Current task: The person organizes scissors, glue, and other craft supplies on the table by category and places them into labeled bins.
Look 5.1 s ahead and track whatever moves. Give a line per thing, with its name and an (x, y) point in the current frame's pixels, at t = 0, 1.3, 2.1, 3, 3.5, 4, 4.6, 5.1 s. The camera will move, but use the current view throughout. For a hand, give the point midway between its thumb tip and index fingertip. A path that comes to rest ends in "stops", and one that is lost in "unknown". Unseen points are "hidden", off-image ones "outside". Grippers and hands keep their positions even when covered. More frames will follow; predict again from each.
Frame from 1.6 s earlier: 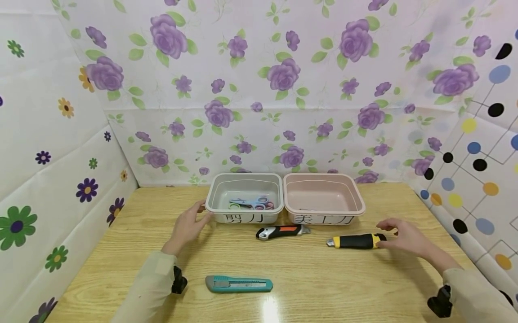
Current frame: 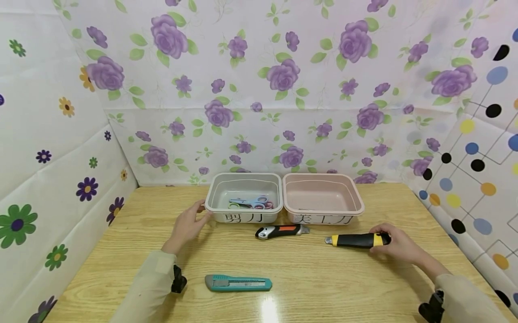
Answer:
black and yellow utility knife: (357, 240) (354, 232) (349, 216) (344, 203) (342, 197) (338, 194) (335, 195) (332, 198)
right hand: (363, 239) (359, 229) (355, 214) (349, 201) (346, 195) (343, 192) (338, 192) (335, 195)

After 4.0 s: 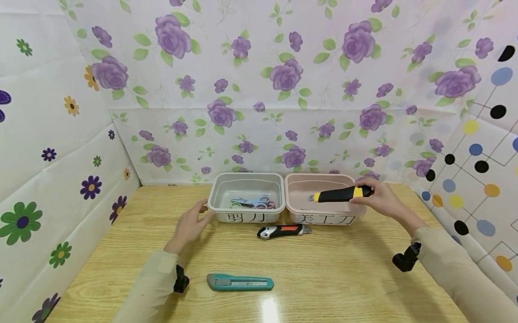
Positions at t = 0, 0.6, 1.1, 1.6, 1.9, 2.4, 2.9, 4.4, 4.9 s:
black and yellow utility knife: (341, 195) (337, 195) (335, 198) (331, 201) (328, 201) (324, 203) stops
right hand: (345, 192) (340, 193) (338, 195) (333, 197) (330, 198) (328, 199) (327, 198) (315, 203) (300, 216)

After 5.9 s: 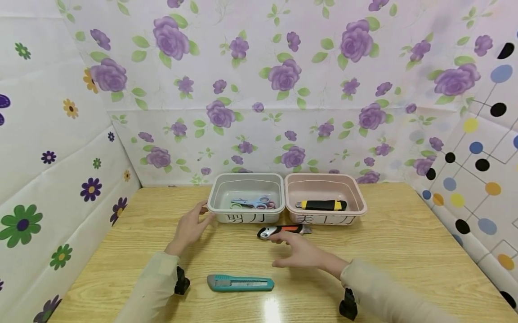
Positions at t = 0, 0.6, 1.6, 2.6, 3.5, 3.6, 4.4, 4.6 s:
teal utility knife: (240, 284) (240, 284) (240, 284) (239, 282) (247, 275) (249, 273) (288, 246) (297, 241)
right hand: (267, 247) (252, 263) (243, 275) (244, 279) (252, 271) (254, 270) (292, 244) (299, 242)

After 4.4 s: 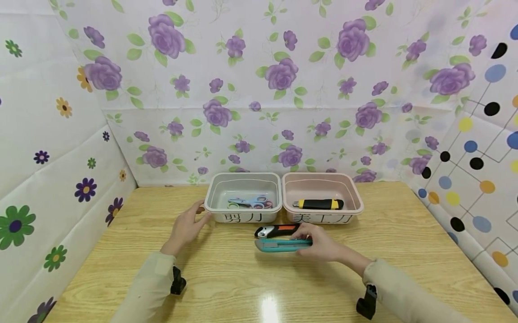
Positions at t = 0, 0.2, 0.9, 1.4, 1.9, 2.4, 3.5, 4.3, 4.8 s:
teal utility knife: (286, 245) (294, 241) (308, 233) (313, 225) (317, 217) (319, 210) (320, 203) stops
right hand: (289, 243) (296, 241) (310, 233) (315, 224) (318, 218) (322, 211) (323, 203) (322, 199) (320, 198)

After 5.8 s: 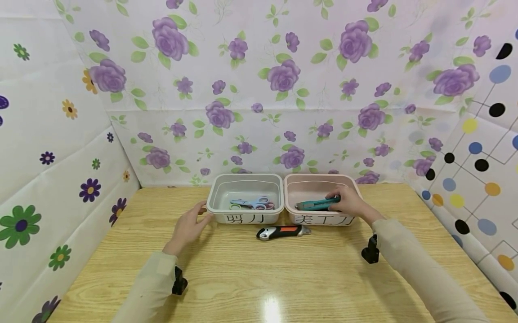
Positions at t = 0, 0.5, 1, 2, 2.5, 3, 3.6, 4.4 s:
right hand: (322, 201) (323, 201) (325, 195) (325, 195) (322, 198) (316, 204) (304, 218) (292, 236)

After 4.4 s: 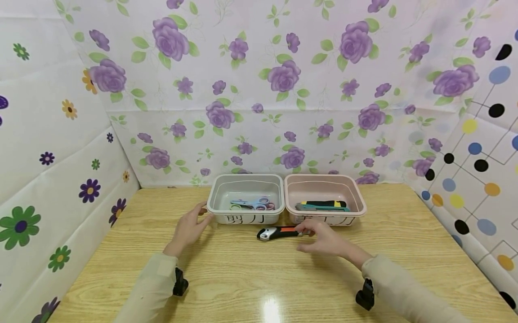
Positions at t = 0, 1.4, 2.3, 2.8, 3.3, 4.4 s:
black, orange and silver utility knife: (283, 231) (284, 232) (283, 239) (283, 239) (282, 239) (286, 242)

